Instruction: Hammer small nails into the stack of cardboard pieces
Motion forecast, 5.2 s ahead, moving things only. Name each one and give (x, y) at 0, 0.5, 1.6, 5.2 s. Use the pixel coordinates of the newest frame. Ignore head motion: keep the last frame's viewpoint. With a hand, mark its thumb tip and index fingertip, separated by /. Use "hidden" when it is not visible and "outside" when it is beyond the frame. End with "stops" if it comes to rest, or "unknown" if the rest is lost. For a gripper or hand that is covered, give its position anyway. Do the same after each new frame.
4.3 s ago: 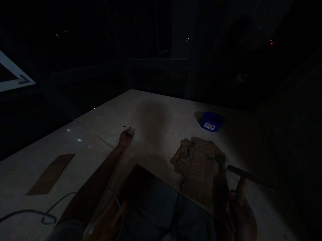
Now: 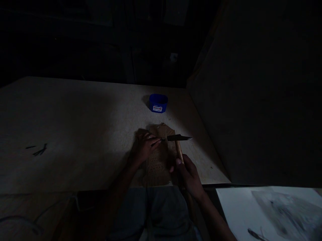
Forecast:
wooden-handled hammer: (181, 158) (177, 149) (177, 148) hidden
small dark nail: (31, 147) (31, 147) (31, 147) outside
left hand: (159, 142)/(162, 141) (159, 142)/(161, 143) (158, 142)/(160, 142) (29, 177)/(30, 174)
right hand: (177, 160)/(173, 165) (173, 152)/(170, 155) (173, 151)/(172, 155) unknown

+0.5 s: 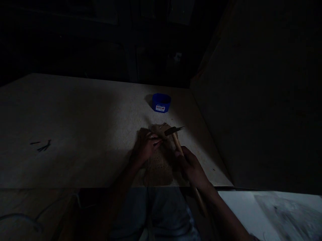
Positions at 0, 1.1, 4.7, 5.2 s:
small dark nail: (35, 143) (35, 143) outside outside
left hand: (162, 142)/(164, 143) (160, 142)/(162, 142) (34, 172)/(35, 169) (14, 171)/(15, 168)

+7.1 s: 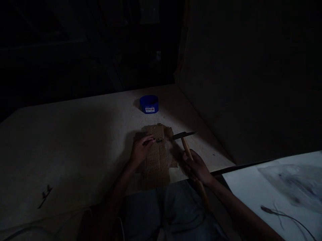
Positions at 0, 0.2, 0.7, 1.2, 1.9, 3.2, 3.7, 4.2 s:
wooden-handled hammer: (189, 154) (189, 158) (177, 161) (178, 161) (169, 152) (181, 147) (179, 149) (179, 149)
left hand: (155, 140)/(155, 136) (155, 141)/(155, 137) (155, 142)/(156, 138) (156, 143)/(156, 138) (156, 144)/(154, 138) (158, 144)/(156, 134) (160, 142)/(161, 141) (159, 142)/(159, 141)
right hand: (184, 155)/(185, 157) (182, 161)/(184, 162) (171, 164)/(171, 164) (171, 163)/(172, 164) (164, 153)/(165, 159) (177, 143)/(180, 150) (175, 143)/(178, 149) (175, 143)/(177, 147)

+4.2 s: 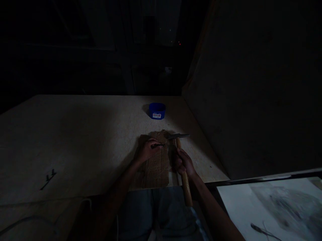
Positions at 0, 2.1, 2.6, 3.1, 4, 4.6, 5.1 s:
wooden-handled hammer: (180, 155) (180, 156) (179, 154) (177, 155) (177, 154) (176, 153) (170, 152)
small dark nail: (44, 185) (95, 156) (150, 140) (158, 144) (158, 145) (155, 144) (155, 145)
left hand: (161, 146)/(162, 145) (95, 157)/(96, 155) (151, 144)/(153, 141) (156, 144)/(160, 145) (157, 146)/(158, 139) stops
right hand: (177, 149)/(178, 153) (177, 152)/(180, 160) (173, 153)/(175, 156) (170, 156)/(173, 158) (170, 156)/(173, 158) (173, 155)/(173, 164) (166, 155)/(166, 162)

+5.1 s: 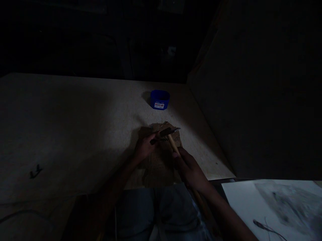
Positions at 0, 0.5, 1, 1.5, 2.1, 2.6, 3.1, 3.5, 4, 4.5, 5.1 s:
wooden-handled hammer: (176, 150) (175, 149) (179, 151) (180, 154) (183, 155) (188, 158) stops
small dark nail: (36, 174) (36, 174) (36, 174) (36, 174) (36, 174) (36, 174) (36, 174) (32, 177) (27, 176) (4, 178) (128, 136)
left hand: (158, 142)/(161, 135) (158, 141)/(160, 137) (164, 141)/(166, 137) (163, 141)/(165, 139) (157, 138)/(157, 132) (75, 160)/(75, 154) (35, 178)/(38, 174) (27, 180)/(35, 176) (25, 179)/(29, 171) (14, 179)/(12, 178) (126, 136)/(125, 134)
right hand: (172, 154)/(171, 160) (171, 152)/(172, 159) (176, 147)/(172, 157) (178, 151)/(173, 157) (183, 150)/(178, 157) (188, 154)/(182, 163) (186, 155)/(183, 165) (185, 155)/(182, 164) (184, 156)/(182, 165) (185, 155)/(182, 164) (187, 152)/(182, 162)

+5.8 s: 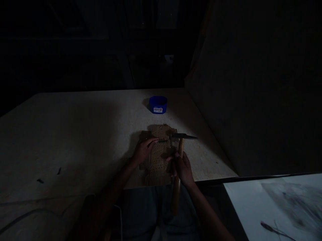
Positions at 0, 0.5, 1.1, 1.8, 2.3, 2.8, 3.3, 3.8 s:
wooden-handled hammer: (180, 156) (179, 156) (180, 155) (171, 151) (169, 152) (170, 151) (173, 154) (175, 154)
right hand: (176, 152)/(173, 157) (176, 152)/(173, 156) (176, 151)/(174, 155) (167, 152)/(166, 158) (165, 152)/(165, 158) (167, 153)/(166, 159) (172, 151)/(169, 160) (174, 152)/(170, 158)

